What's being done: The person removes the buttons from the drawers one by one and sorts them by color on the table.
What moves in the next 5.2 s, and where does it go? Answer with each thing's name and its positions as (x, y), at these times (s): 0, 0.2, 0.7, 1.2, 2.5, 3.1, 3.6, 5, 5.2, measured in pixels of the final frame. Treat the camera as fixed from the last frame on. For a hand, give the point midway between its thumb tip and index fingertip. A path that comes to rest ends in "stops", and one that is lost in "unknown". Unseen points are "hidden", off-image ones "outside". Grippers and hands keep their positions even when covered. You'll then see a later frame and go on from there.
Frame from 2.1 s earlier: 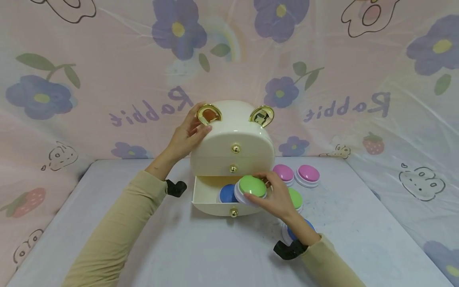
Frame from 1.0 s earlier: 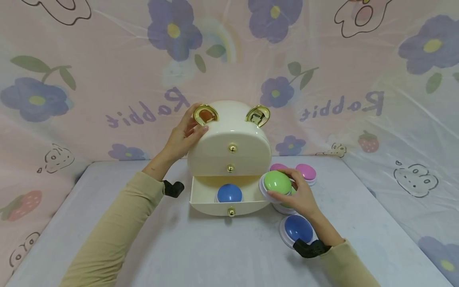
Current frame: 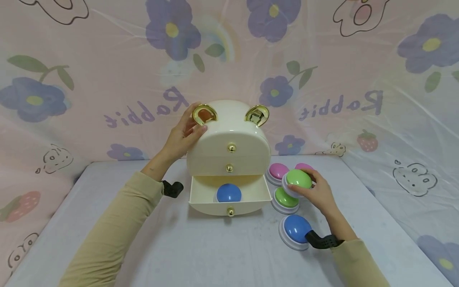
green push button: (298, 182) (301, 183) (311, 186) (314, 192) (313, 197) stops
right hand: (299, 177) (304, 178) (312, 182) (317, 188) (307, 176) (289, 172) (266, 175) (230, 193) (230, 194)

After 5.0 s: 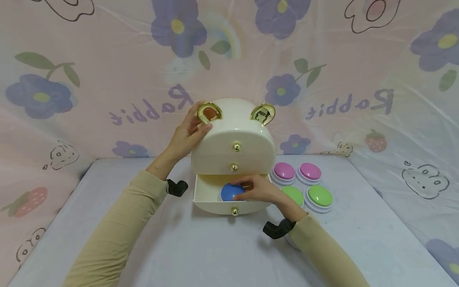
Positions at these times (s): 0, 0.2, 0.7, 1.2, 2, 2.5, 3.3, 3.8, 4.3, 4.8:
blue push button: (232, 194) (233, 193) (234, 193) (237, 189) (244, 187) (246, 187) (261, 190) (281, 193) (297, 196) (313, 202)
right hand: (234, 193) (234, 194) (233, 193) (236, 189) (245, 183) (248, 183) (264, 186) (284, 188) (301, 192) (317, 199)

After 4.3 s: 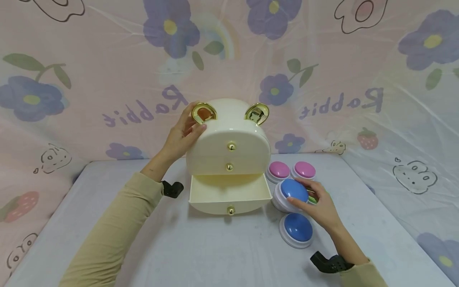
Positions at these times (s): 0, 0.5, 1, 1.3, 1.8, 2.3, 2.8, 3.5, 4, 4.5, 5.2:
blue push button: (292, 194) (307, 200) (319, 207) (326, 213) (330, 226) (325, 222) stops
right hand: (296, 190) (311, 196) (324, 205) (330, 210) (332, 222) (328, 220) (314, 201) (279, 187) (267, 190) (247, 207) (235, 215)

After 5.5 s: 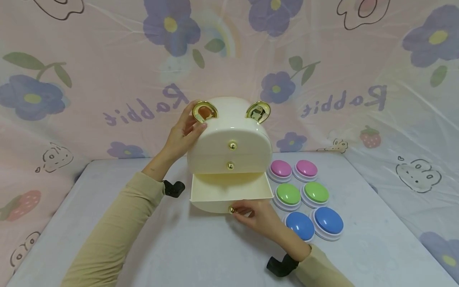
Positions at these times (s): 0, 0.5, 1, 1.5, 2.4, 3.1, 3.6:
cream drawer with gold knob: (232, 200) (231, 198) (231, 192) (230, 187) (229, 182) stops
right hand: (234, 214) (233, 210) (233, 201) (233, 195) (231, 187) stops

